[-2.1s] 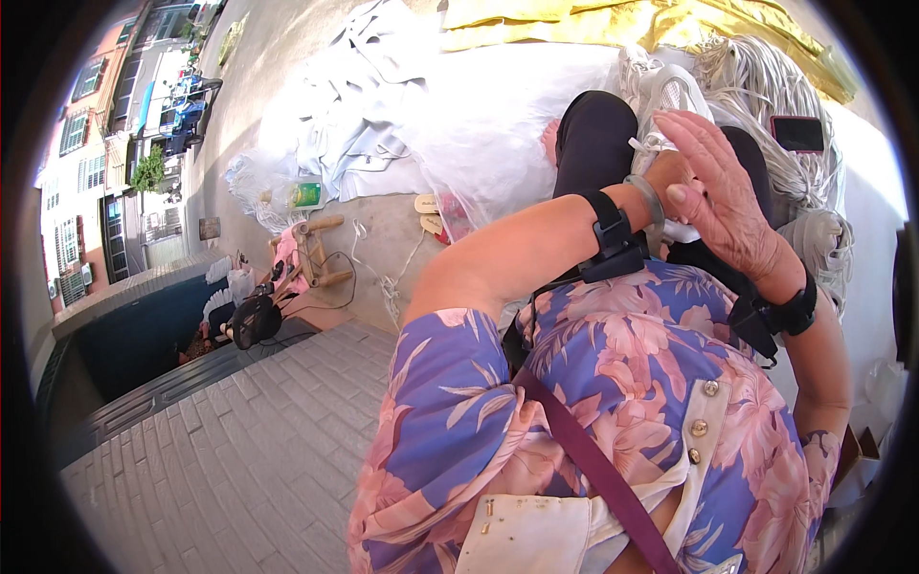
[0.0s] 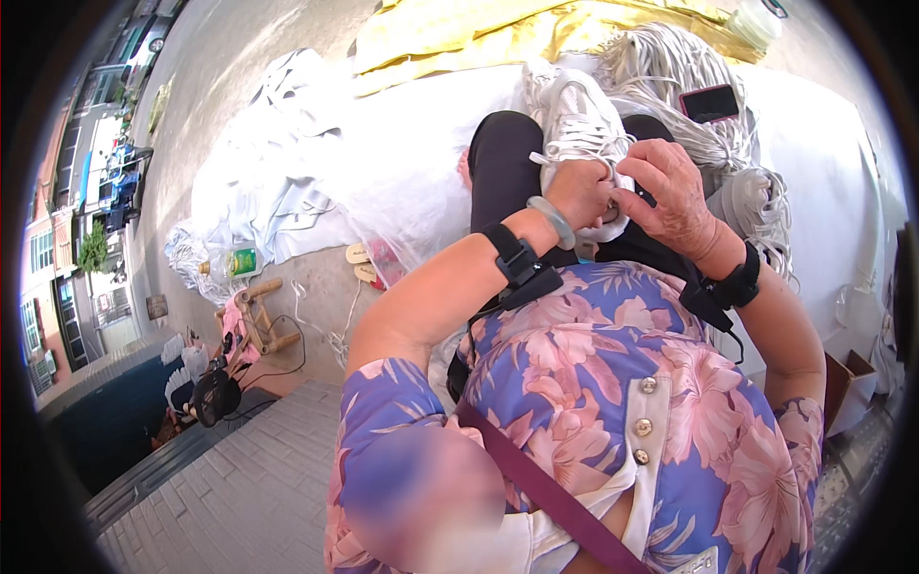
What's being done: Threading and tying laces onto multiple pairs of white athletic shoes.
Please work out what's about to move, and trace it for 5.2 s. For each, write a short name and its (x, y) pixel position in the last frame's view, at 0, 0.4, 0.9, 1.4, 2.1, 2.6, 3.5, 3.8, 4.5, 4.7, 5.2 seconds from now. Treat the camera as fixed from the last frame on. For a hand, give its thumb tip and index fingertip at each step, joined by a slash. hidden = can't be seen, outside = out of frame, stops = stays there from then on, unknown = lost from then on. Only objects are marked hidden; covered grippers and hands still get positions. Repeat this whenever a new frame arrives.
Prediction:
white athletic shoe: (584, 136) (590, 139) (592, 154) (587, 136) (590, 135) (586, 133) (588, 156) stops
white shoelace: (584, 139) (588, 148) (569, 154) (576, 145) (581, 140) (583, 143) (587, 147) stops
left hand: (611, 187)/(615, 197) (596, 197)/(589, 199) (522, 176)/(526, 182) (540, 156)/(540, 162) (545, 158)/(541, 149) (557, 161)/(552, 150) (563, 160)/(558, 161) (553, 158)/(561, 157) (550, 159)/(559, 162) (550, 154)/(557, 160) (565, 157)/(558, 158)
right hand: (622, 202)/(624, 178) (622, 201)/(630, 183) (627, 206)/(637, 195) (572, 199)/(573, 201) (578, 190)/(573, 187) (578, 183)/(570, 176) (642, 204)/(647, 217) (666, 167)/(665, 182) (656, 100)/(637, 103) (646, 94)/(628, 99) (614, 66)/(604, 74)

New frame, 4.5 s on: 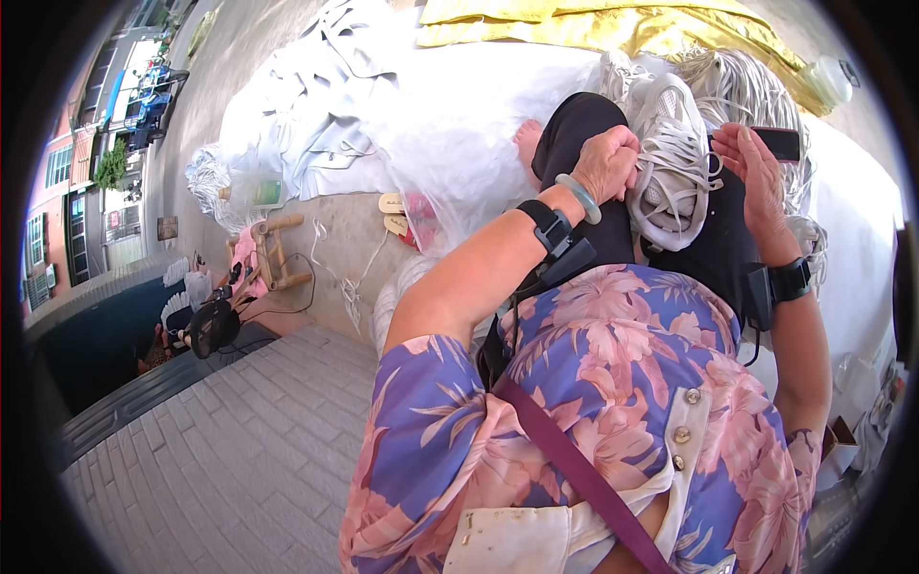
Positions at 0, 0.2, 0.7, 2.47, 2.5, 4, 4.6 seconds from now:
white athletic shoe: (669, 161) (669, 159) (672, 161) (668, 164) (673, 166) (672, 160) (661, 131)
white shoelace: (671, 152) (671, 151) (673, 152) (670, 155) (675, 156) (673, 152) (658, 128)
left hand: (632, 153)/(639, 158) (633, 148)/(637, 157) (647, 156)/(639, 155) (622, 164)/(628, 154) (623, 164)/(630, 154) (629, 159)/(631, 153) (628, 164)/(621, 153)
right hand: (745, 130)/(724, 126) (737, 121)/(716, 119) (718, 86)/(701, 88) (692, 52)/(671, 53) (694, 53)/(673, 54) (468, 503)/(423, 467) (680, 158)/(643, 186)

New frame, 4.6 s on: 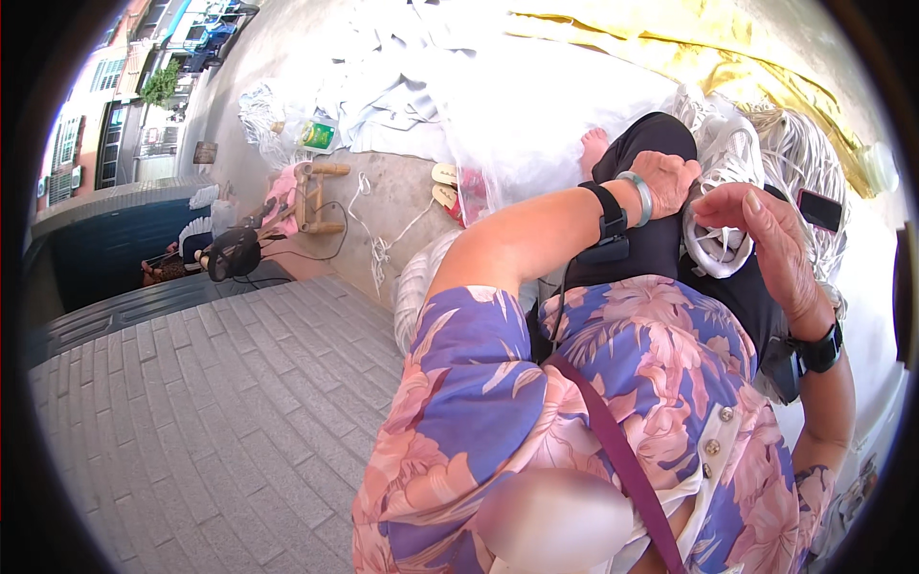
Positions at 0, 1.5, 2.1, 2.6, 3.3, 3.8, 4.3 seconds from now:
white athletic shoe: (725, 169) (722, 198) (722, 196) (732, 212) (732, 204) (719, 201) (743, 205)
white shoelace: (724, 166) (726, 191) (726, 191) (750, 209) (751, 201) (728, 184) hidden
left hand: (689, 191)/(685, 180) (635, 164)/(637, 163) (673, 205)/(677, 202) (668, 195)/(670, 195) (692, 176)/(685, 187) (697, 190)/(675, 182) (675, 167)/(664, 181)
right hand: (753, 191)/(712, 208) (737, 250)/(748, 238) (725, 251)/(746, 246) (766, 264)/(761, 258) (764, 259)/(762, 258) (733, 243)/(748, 228) (772, 252)/(772, 234)

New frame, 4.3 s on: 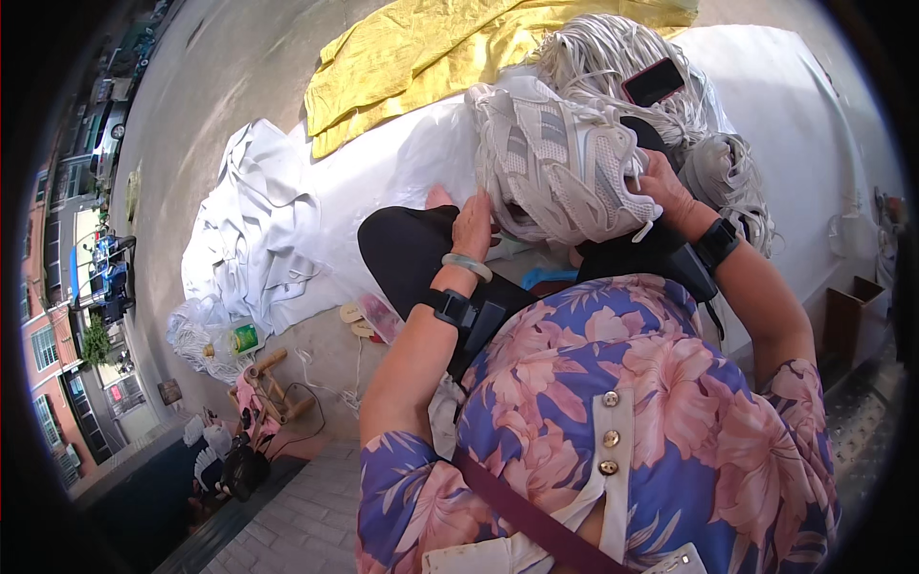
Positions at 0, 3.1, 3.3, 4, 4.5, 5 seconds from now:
white athletic shoe: hidden (518, 221) (539, 222) (521, 222) (521, 222) (530, 211)
left hand: (485, 190)/(492, 202) (480, 236)/(473, 212) (516, 246)/(501, 222) (492, 253)/(487, 228) (497, 260)/(482, 229) (505, 238)/(503, 204)
right hand: (616, 182)/(606, 165) (533, 175)/(537, 199) (539, 175)/(541, 187) (596, 102)/(593, 102) (656, 117)/(652, 117) (668, 159)/(671, 158)

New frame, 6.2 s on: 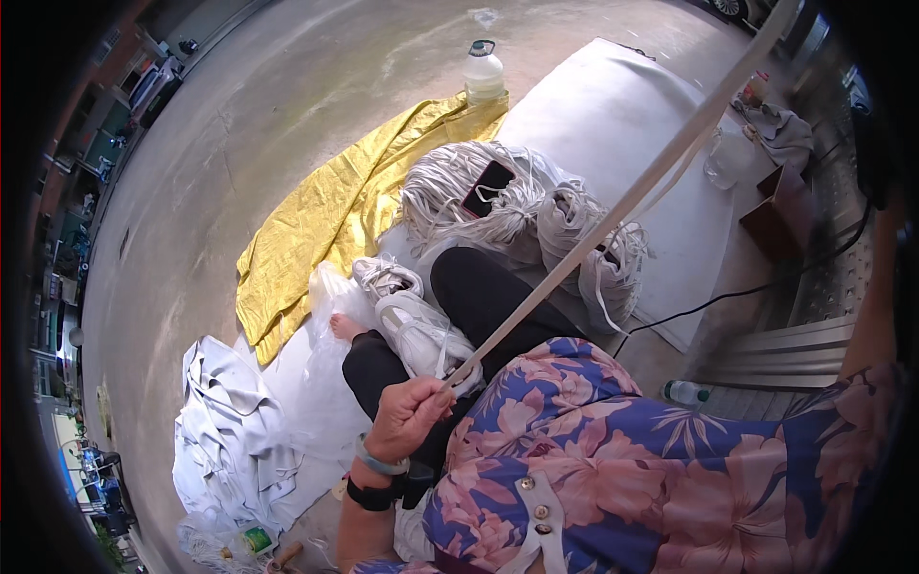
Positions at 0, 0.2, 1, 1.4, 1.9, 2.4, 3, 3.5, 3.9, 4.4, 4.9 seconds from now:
white shoelace: (617, 215) (626, 206) (454, 352) (461, 323) (437, 344) (500, 296) (491, 286) (475, 280) (475, 280) (467, 277) (456, 286)
left hand: (447, 393)/(452, 401) (442, 395)/(444, 401) (439, 376)/(435, 380) (433, 380)/(430, 383) (441, 353)/(434, 355) (422, 366)/(407, 356) (438, 380)/(428, 367) (426, 375)/(419, 362) (415, 347)/(402, 347) (415, 350)/(403, 348) (413, 348)/(403, 338)

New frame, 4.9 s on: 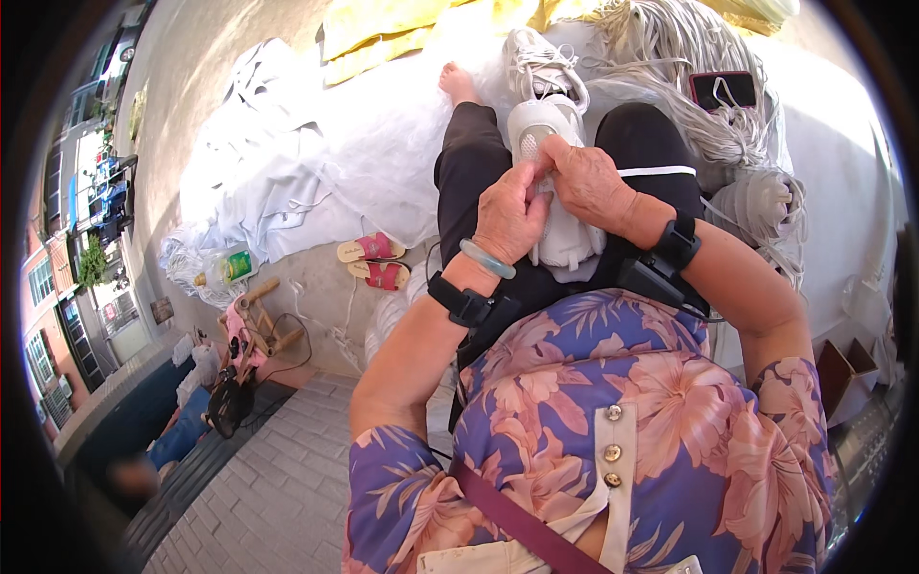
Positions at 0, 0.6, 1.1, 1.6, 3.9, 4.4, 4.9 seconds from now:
white shoelace: (649, 171) (654, 171) (501, 201) (563, 176) (559, 143) (556, 192) (568, 175)
left hand: (546, 194)/(543, 175) (541, 184)/(533, 183) (349, 272)/(342, 275) (511, 202)/(510, 198) unknown
right hand: (558, 172)/(552, 162) (560, 177)/(553, 162) (596, 180)/(584, 168) (619, 172)/(621, 171) unknown

